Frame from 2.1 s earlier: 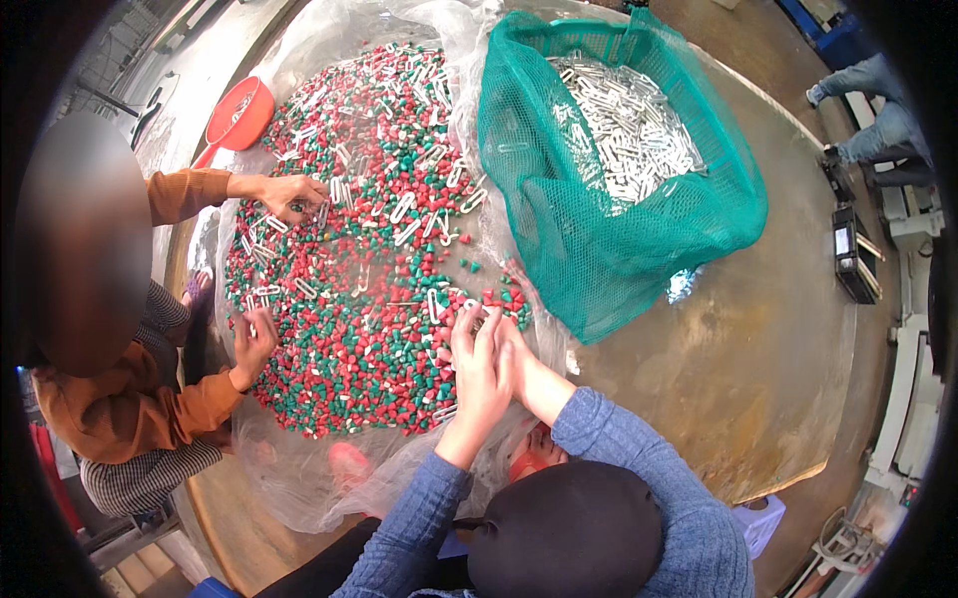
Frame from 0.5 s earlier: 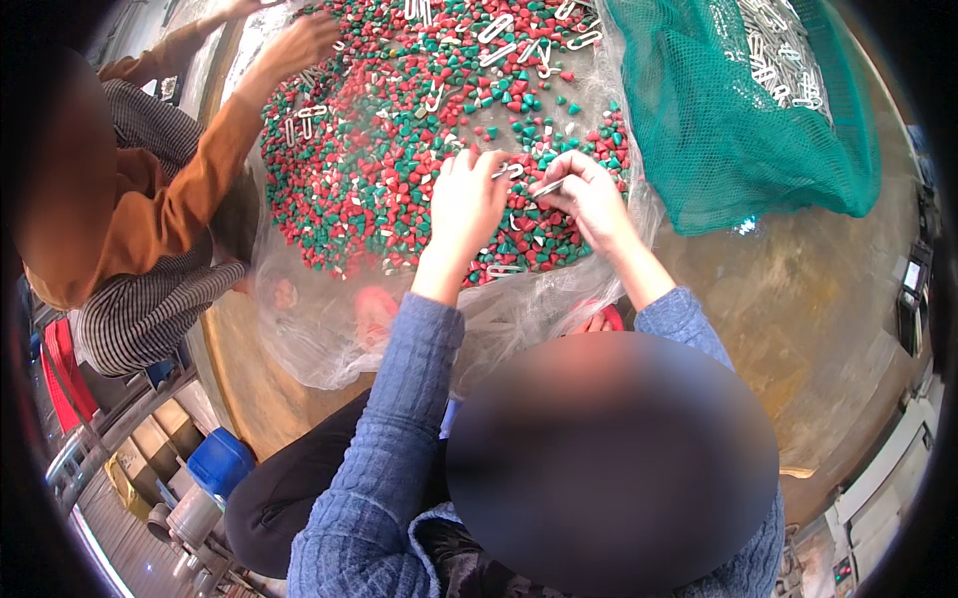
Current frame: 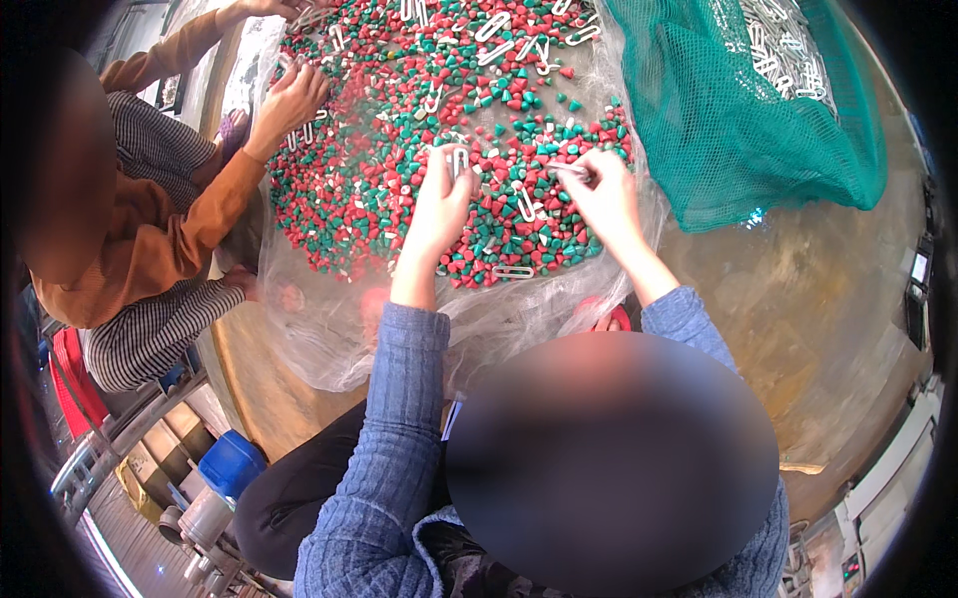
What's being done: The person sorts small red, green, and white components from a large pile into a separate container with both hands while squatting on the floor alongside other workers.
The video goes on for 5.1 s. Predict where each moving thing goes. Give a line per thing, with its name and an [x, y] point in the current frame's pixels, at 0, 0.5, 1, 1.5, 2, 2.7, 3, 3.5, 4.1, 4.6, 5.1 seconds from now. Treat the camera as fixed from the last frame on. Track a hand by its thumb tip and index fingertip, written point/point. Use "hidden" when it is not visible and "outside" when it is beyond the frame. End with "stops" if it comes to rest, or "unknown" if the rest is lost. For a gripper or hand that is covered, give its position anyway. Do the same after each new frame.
bunch of white metal clips: [570, 169] [571, 163] [562, 183] [792, 90] hidden hidden hidden hidden hidden hidden hidden
bunch of white metal clips: [458, 161] [506, 190] [557, 187] hidden hidden hidden hidden hidden hidden hidden hidden
bunch of white metal clips: hidden hidden hidden [419, 90] [372, 5] [499, 156] [406, 145] [443, 159] [477, 165] [456, 142] [465, 138]
bunch of white metal clips: hidden hidden hidden hidden hidden hidden [573, 169] [569, 146] [576, 162] [597, 159] [594, 152]
left hand: [469, 166]/[465, 159] [525, 192]/[517, 192] [563, 199]/[565, 159] [428, 101]/[418, 81] [378, 3]/[378, 11] [490, 151]/[497, 150] [406, 153]/[420, 139] [459, 166]/[457, 159] [501, 161]/[509, 164] [472, 139]/[475, 128] [472, 141]/[476, 140]
right hand: [564, 175]/[578, 173] [576, 172]/[564, 154] [582, 156]/[563, 158] [817, 81]/[833, 73] [553, 69]/[551, 46] [560, 181]/[535, 147] [592, 170]/[586, 149] [578, 158]/[567, 145] [574, 169]/[573, 167] [589, 172]/[580, 151] [579, 154]/[582, 145]

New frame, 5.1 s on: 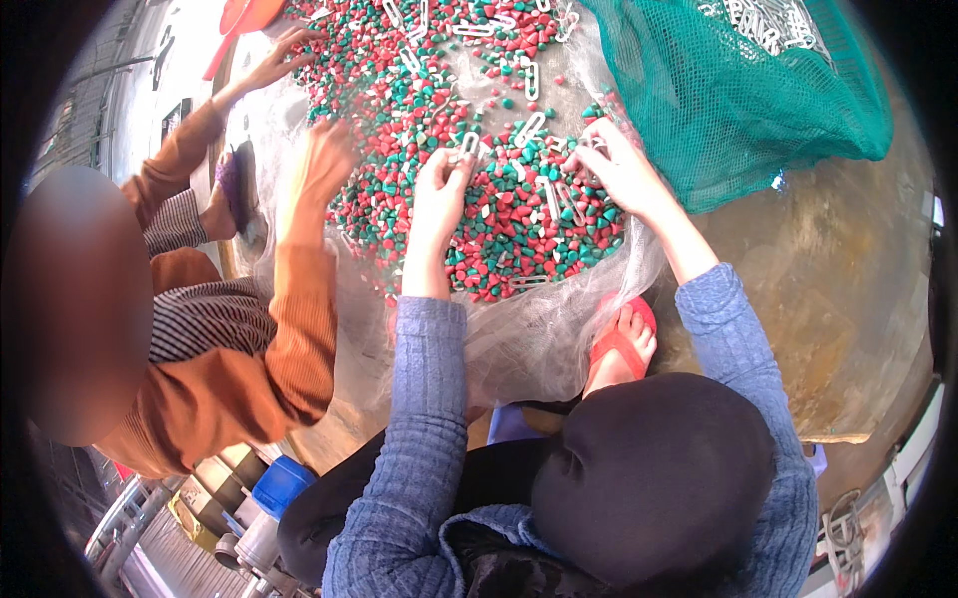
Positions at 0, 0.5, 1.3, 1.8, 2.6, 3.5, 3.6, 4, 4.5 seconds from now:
bunch of white metal clips: [461, 154] [463, 174] [526, 185] [537, 185] [528, 193] [846, 75] hidden hidden hidden
bunch of white metal clips: [591, 147] [563, 181] [578, 204] [579, 187] [627, 176] [846, 75] hidden hidden hidden
bunch of white metal clips: hidden hidden hidden hidden [582, 218] [590, 213] [563, 204] [496, 183] [636, 172]
left hand: [469, 155]/[473, 154] [472, 176]/[476, 164] [543, 188]/[542, 179] [556, 183]/[552, 185] [549, 191]/[544, 180] [589, 225]/[587, 194] [559, 218]/[556, 192] [477, 173]/[484, 173] [522, 133]/[516, 123]
right hand: [576, 152]/[578, 142] [548, 197]/[559, 195] [567, 199]/[561, 202] [574, 192]/[573, 187] [608, 186]/[599, 166] unknown

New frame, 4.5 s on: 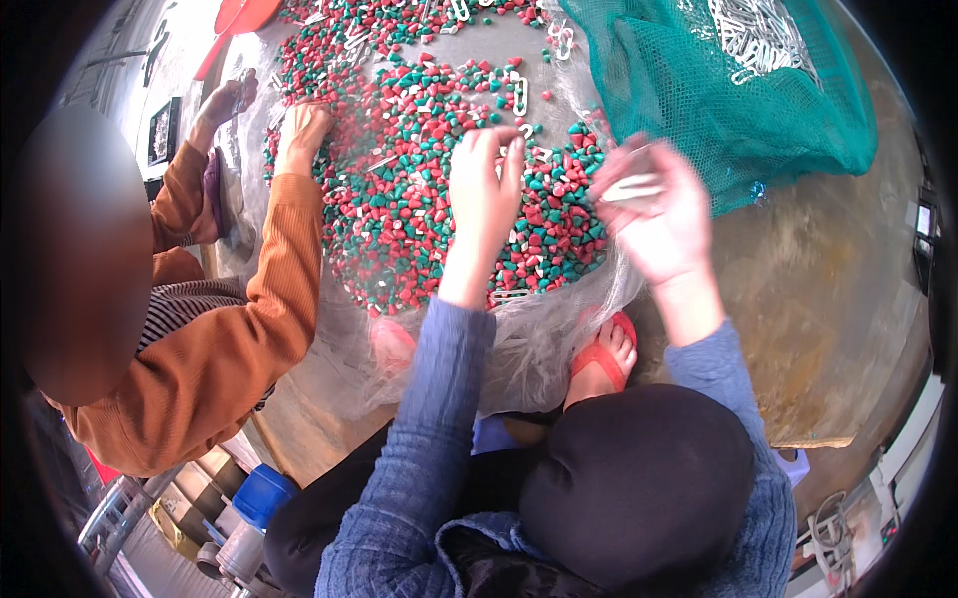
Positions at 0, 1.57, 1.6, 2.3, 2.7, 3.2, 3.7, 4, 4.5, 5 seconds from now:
bunch of white metal clips: [509, 147] [455, 190] [455, 191] [468, 183] [612, 148] hidden hidden hidden hidden hidden
white metal clip: hidden hidden hidden hidden hidden hidden [539, 198] [687, 73] hidden hidden
left hand: [520, 145]/[515, 135] [450, 186]/[456, 187] [450, 188]/[456, 189] [475, 187]/[478, 186] [433, 167]/[421, 136] [459, 175]/[464, 144] [542, 218]/[539, 189] [461, 202]/[456, 185] [551, 193]/[568, 151] [566, 180]/[553, 144]
right hand: [663, 146]/[636, 143] [537, 156]/[540, 141] [536, 156]/[538, 140] [545, 157]/[553, 147] [637, 125]/[607, 124] [572, 163]/[565, 132] [552, 202]/[547, 186] [720, 97]/[734, 88] [634, 173]/[626, 145] [641, 159]/[647, 140]

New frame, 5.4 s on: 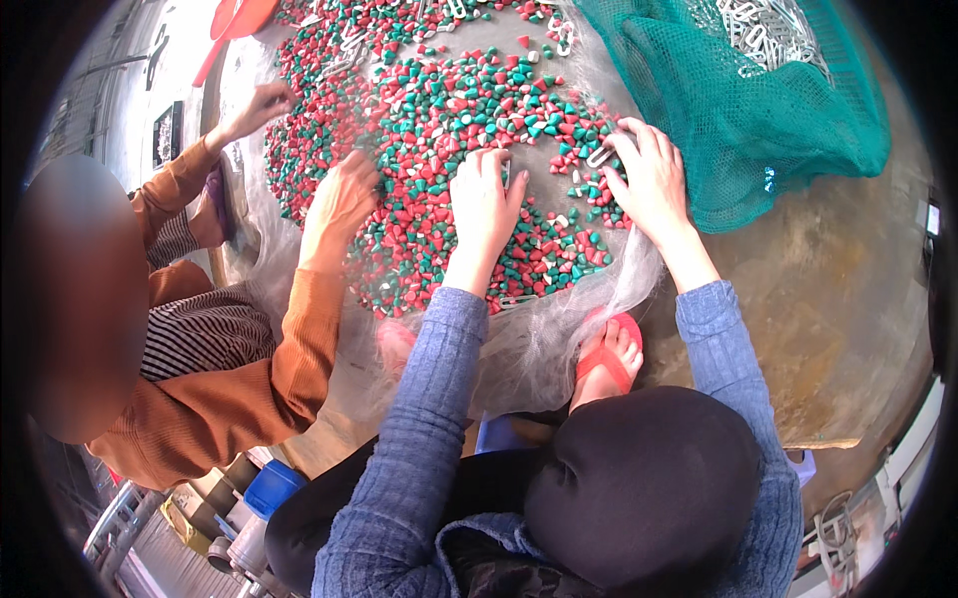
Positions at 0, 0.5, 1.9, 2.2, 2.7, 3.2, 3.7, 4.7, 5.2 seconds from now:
bunch of white metal clips: [602, 154] [616, 137] hidden hidden hidden hidden hidden hidden hidden
bunch of white metal clips: hidden hidden hidden hidden hidden hidden hidden [599, 167] [570, 167]
left hand: [519, 176]/[505, 156] [503, 186]/[492, 175] [471, 149]/[471, 137] [483, 10]/[483, 0] outside [518, 170]/[514, 146] [516, 198]/[525, 175] [531, 207]/[516, 194] [518, 165]/[510, 140]
right hand: [611, 169]/[608, 145] [614, 169]/[614, 154] [683, 27]/outside [570, 18]/[565, 26] [590, 5]/outside [553, 173]/[528, 134] [612, 99]/[608, 71] [595, 180]/[589, 166] [567, 170]/[582, 164]

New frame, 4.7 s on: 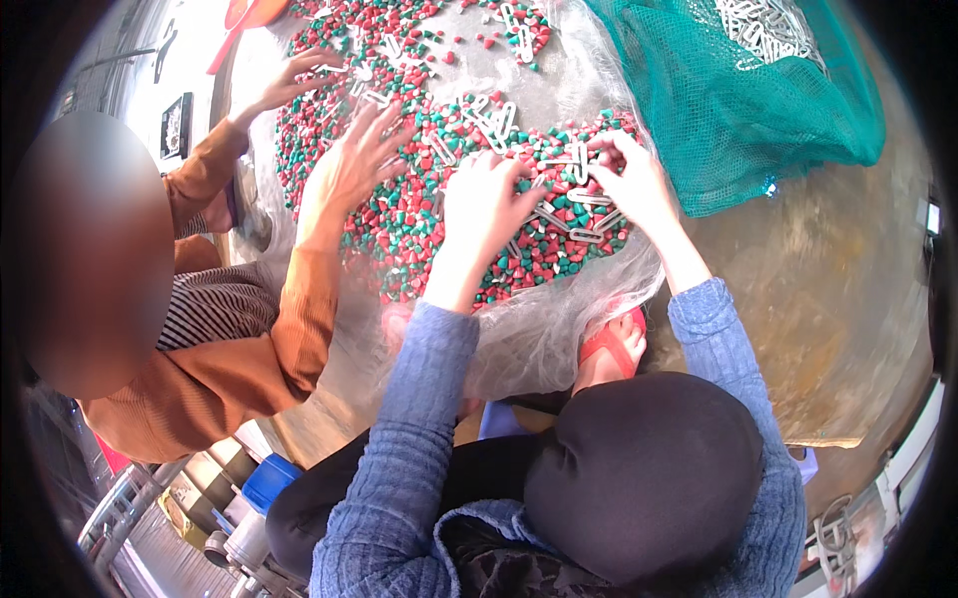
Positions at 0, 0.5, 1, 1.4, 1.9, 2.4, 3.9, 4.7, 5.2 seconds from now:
bunch of white metal clips: [602, 154] [574, 155] [636, 162] [598, 185] [675, 184] [632, 189] [533, 204] [597, 223] [618, 210]
bunch of white metal clips: hidden [520, 138] [511, 154] [479, 171] [641, 165] [497, 195] [463, 211] [497, 203] [612, 213]
left hand: [537, 189]/[523, 177] [525, 150]/[517, 126] [536, 151]/[536, 144] [480, 169]/[487, 168] [637, 181]/[628, 164] [527, 209]/[523, 197] [467, 216]/[453, 201] [509, 206]/[512, 199] [605, 235]/[593, 181]
right hand: [598, 166]/[592, 152] [571, 157]/[585, 153] [612, 172]/[610, 153] [583, 176]/[588, 183] [672, 158]/[660, 145] [618, 197]/[623, 190] [534, 210]/[536, 195] [586, 228]/[595, 213] [623, 172]/[598, 169]

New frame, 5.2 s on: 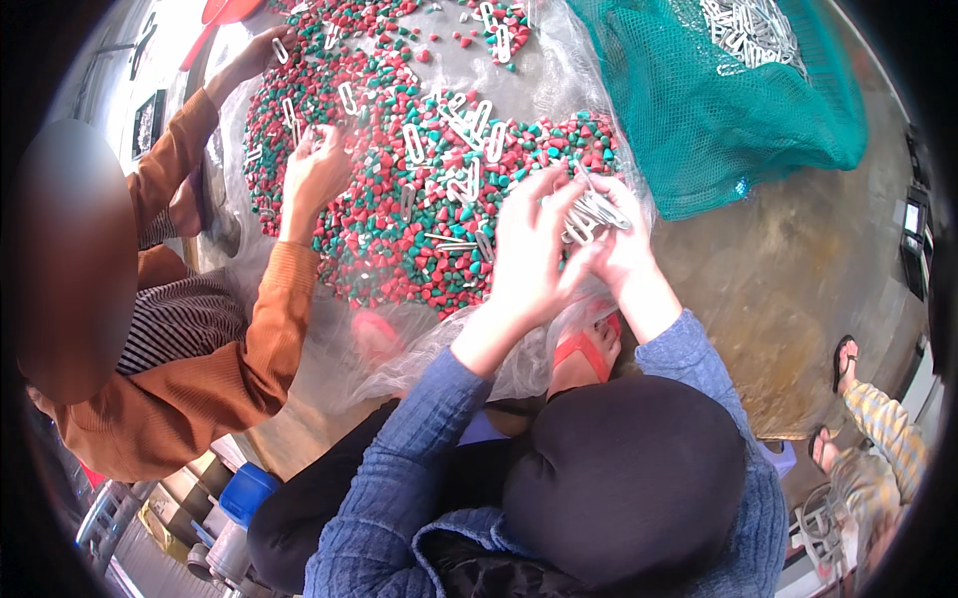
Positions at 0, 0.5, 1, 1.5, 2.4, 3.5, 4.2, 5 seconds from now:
bunch of white metal clips: [596, 212] [786, 56] hidden hidden hidden hidden hidden hidden
bunch of white metal clips: [590, 215] [786, 56] hidden hidden hidden hidden hidden hidden
bunch of white metal clips: [446, 241] [458, 243] [423, 203] [454, 166] [446, 163] [401, 206] [458, 160] [448, 185]
bunch of white metal clips: hidden [553, 258] [562, 241] [518, 238] [506, 170] [766, 24] hidden hidden
left hand: [582, 238]/[572, 182] [455, 251]/[448, 229] [429, 209]/[428, 192] [481, 170]/[457, 162] [447, 168]/[441, 154] [409, 207]/[400, 193] [470, 160]/[468, 149] [451, 193]/[453, 179]
right hand: [601, 173]/[575, 170] [716, 54]/[745, 39] [548, 240]/[560, 230] [507, 244]/[510, 233] [502, 177]/[508, 173] [760, 14]/[809, 14] [543, 120]/[535, 109] [478, 173]/[475, 167]

